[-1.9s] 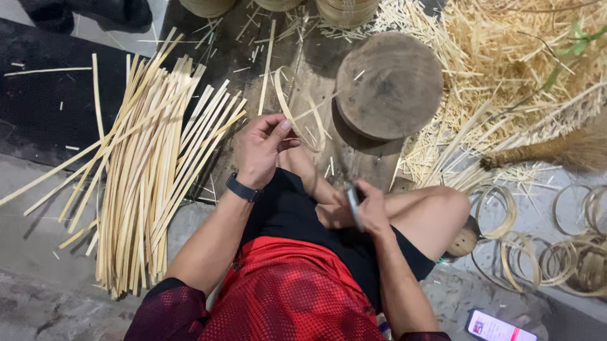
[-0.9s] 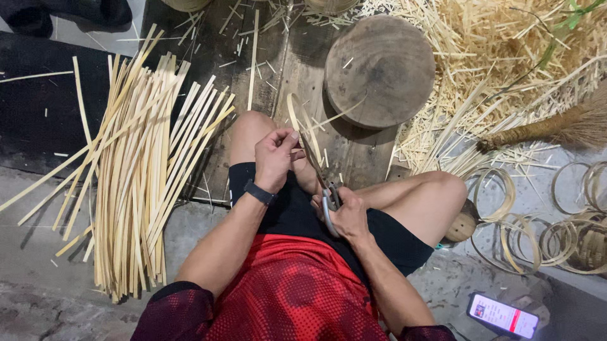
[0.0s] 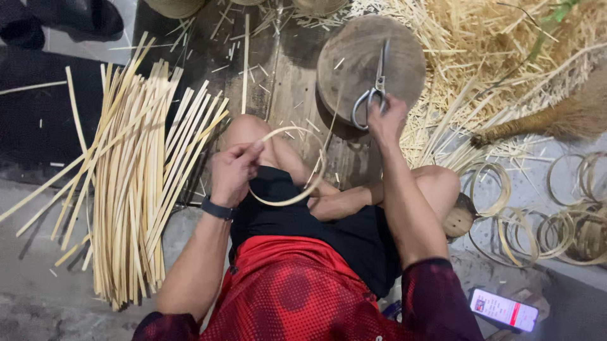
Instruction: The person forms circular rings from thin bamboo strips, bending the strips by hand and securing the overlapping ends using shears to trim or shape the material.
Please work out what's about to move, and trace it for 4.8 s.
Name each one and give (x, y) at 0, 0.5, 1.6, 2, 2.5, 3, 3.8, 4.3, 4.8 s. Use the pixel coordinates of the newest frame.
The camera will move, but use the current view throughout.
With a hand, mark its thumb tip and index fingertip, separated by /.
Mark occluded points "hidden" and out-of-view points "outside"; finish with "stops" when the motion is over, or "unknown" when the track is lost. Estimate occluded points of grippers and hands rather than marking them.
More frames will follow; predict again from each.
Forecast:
bamboo ring: (286, 166) (312, 202) hidden hidden hidden hidden hidden hidden hidden
flat bendable bamboo strip: (89, 168) (89, 168) (92, 167) (131, 146) (259, 166) (255, 143) (202, 176) (184, 186) (190, 187)
left hand: (257, 144)/(262, 151) (290, 121)/(299, 158) (142, 154)/(117, 134) (158, 138)/(158, 133) (226, 179)/(227, 173) (128, 169)/(126, 166) (233, 149)/(228, 159) (240, 147)/(245, 151) (249, 160)/(251, 164)
right hand: (371, 105)/(379, 98) (300, 165)/(299, 155) (352, 127)/(352, 129) (319, 158)/(319, 153) (381, 117)/(377, 112) (405, 105)/(411, 89) (288, 145)/(269, 141) (268, 160)/(246, 161) (261, 163)/(258, 154)

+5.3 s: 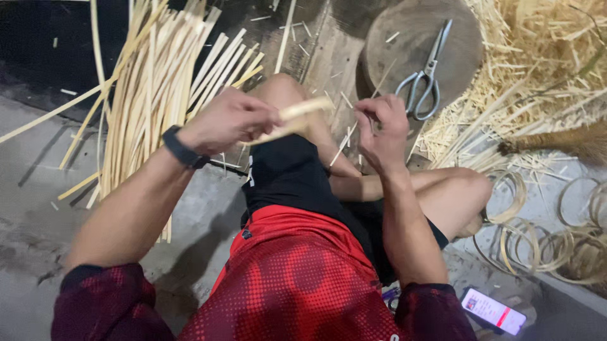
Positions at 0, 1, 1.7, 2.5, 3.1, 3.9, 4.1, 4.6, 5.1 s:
flat bendable bamboo strip: (289, 119) (319, 112) (330, 121) (372, 158) (357, 114) (363, 120) (369, 109) (372, 128) (374, 116)
thin bamboo binding strand: (360, 116) (324, 143) (332, 138) (339, 145) (323, 157) (305, 121) (339, 133) (353, 121) (328, 124)
left hand: (276, 124)/(280, 134) (306, 135)/(309, 132) (327, 147)/(331, 146) (344, 167)/(351, 170) (340, 129)/(345, 129) (343, 157)/(353, 155) (335, 133)/(338, 133) (347, 153)/(347, 158) (352, 129)/(353, 113)
right hand: (350, 127)/(348, 114) (328, 146)/(329, 146) (343, 141)/(348, 131) (328, 123)/(326, 129) (348, 165)/(348, 156) (355, 161)/(363, 146) (351, 169)/(353, 162) (360, 138)/(354, 134) (344, 129)/(340, 117)

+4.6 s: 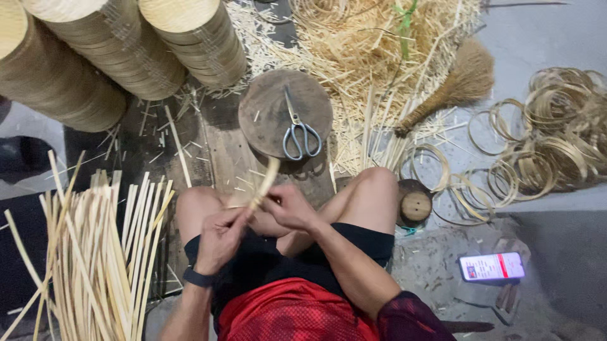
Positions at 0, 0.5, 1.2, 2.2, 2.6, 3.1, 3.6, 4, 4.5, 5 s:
grey-handled metal shears: (296, 122) (296, 122) (296, 122) (296, 122) (296, 122) (293, 122) (298, 164) (288, 210) (289, 214) (306, 168)
flat bendable bamboo strip: (263, 188) (260, 178) (246, 230) (200, 197) (212, 203) (177, 181) (213, 161) (232, 161) (244, 171) (230, 194)
thin bamboo binding strand: (252, 189) (236, 203) (214, 220) (198, 220) (207, 237) (223, 169) (246, 132) (265, 140) (278, 144) hidden
left hand: (255, 216)/(260, 220) (246, 197)/(239, 186) (241, 211)/(245, 210) (175, 202)/(169, 201) (191, 218)/(188, 207) (177, 199)/(184, 195) (210, 184)/(212, 181) (223, 183)/(225, 180) (236, 185)/(238, 181) (205, 198)/(207, 198)
right hand: (258, 199)/(254, 199) (249, 199)/(241, 192) (235, 223)/(235, 216) (249, 183)/(243, 192) (217, 245)/(230, 249) (291, 146)/(299, 141) (294, 185)/(295, 182) (283, 224)/(294, 209) (285, 225)/(297, 217) (298, 186)/(312, 179)

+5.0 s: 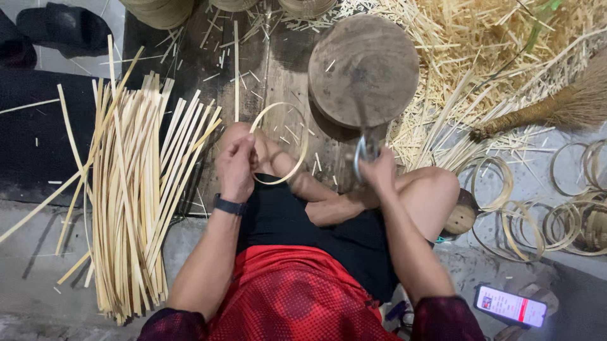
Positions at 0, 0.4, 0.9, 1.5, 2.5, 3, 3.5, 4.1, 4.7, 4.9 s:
grey-handled metal shears: (364, 137) (373, 84) stops
flat bendable bamboo strip: (278, 143) (297, 170) (318, 222) (313, 169) hidden hidden hidden hidden hidden hidden
flat bendable bamboo strip: (236, 71) (236, 71) (236, 71) (236, 71) (236, 71) (228, 114) (278, 155) (246, 192) (218, 198) (219, 198)
thin bamboo binding strand: hidden hidden hidden hidden (315, 144) (312, 138) (359, 132) (377, 133) (261, 214) (256, 217)
left hand: (252, 140)/(254, 140) (279, 146)/(281, 158) (299, 143)/(313, 178) (277, 130)/(284, 148) (219, 184)/(220, 189) (200, 207)/(197, 201) (196, 230)/(200, 222) (110, 222)/(113, 225) (225, 166)/(226, 175) (238, 168)/(236, 179)
right hand: (349, 156)/(367, 153) (341, 123)/(346, 110) (305, 190)/(298, 180) (354, 141)/(342, 148) (312, 131)/(317, 124) (316, 142)/(321, 136) (349, 119)/(351, 110) (352, 110)/(365, 96) (255, 178)/(225, 178) (255, 180)/(230, 179)

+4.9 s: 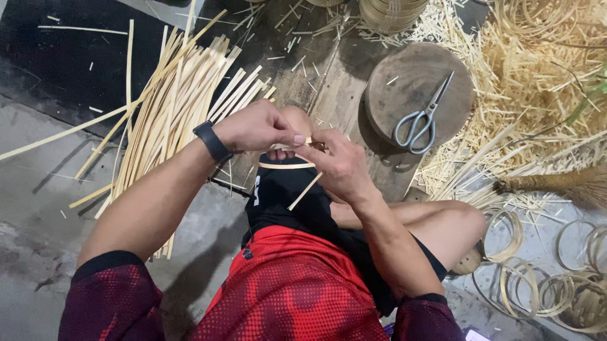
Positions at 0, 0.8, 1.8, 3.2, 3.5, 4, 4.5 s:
flat bendable bamboo strip: (286, 160) (321, 124) (331, 124) (323, 120) (282, 106) (329, 114) (345, 128)
thin bamboo binding strand: (306, 190) hidden (327, 155) (335, 145) (335, 146) (336, 149) (332, 151)
left hand: (302, 140)/(293, 151) (301, 142)/(304, 151) (308, 143)/(312, 145) (305, 142)/(308, 140) (265, 115)/(271, 119) (314, 142)/(317, 139) (323, 150)/(326, 149)
right hand: (315, 157)/(297, 147) (347, 149)/(345, 134) (339, 161)/(343, 161) (329, 159)/(334, 147) (424, 176)/(425, 179) (345, 154)/(350, 137) (338, 156)/(339, 151)

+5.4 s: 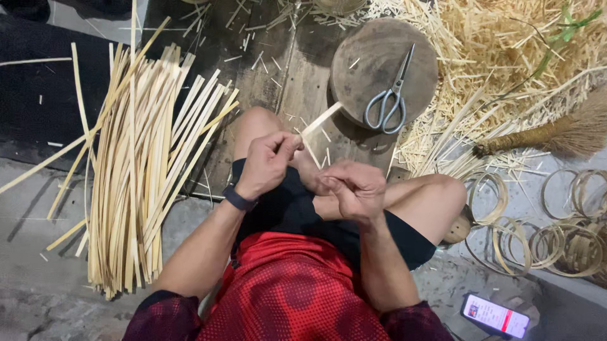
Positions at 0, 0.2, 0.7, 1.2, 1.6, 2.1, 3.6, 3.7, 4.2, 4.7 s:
flat bendable bamboo strip: (318, 121) (352, 164) (322, 132) (369, 178) (323, 130) (358, 167) (298, 176) (301, 179) (317, 190) (313, 140)
thin bamboo binding strand: (312, 156) (326, 166) (339, 165) hidden hidden hidden (331, 149) (338, 135) (331, 134) hidden
left hand: (300, 144)/(304, 148) (321, 173)/(328, 181) (318, 167)/(325, 162) (341, 189)/(346, 193) (314, 163)/(327, 152) (326, 150)/(325, 135) (320, 150)/(325, 148) (320, 152)/(324, 150) (319, 144)/(314, 152) (291, 145)/(292, 133)
right hand: (330, 172)/(324, 173) (325, 142)/(323, 149) (330, 164)/(332, 156) (324, 145)/(318, 152) (327, 171)/(325, 162) (321, 148)/(318, 142) (335, 147)/(337, 147) (337, 148)/(339, 147) (330, 156)/(329, 147) (304, 137)/(298, 147)

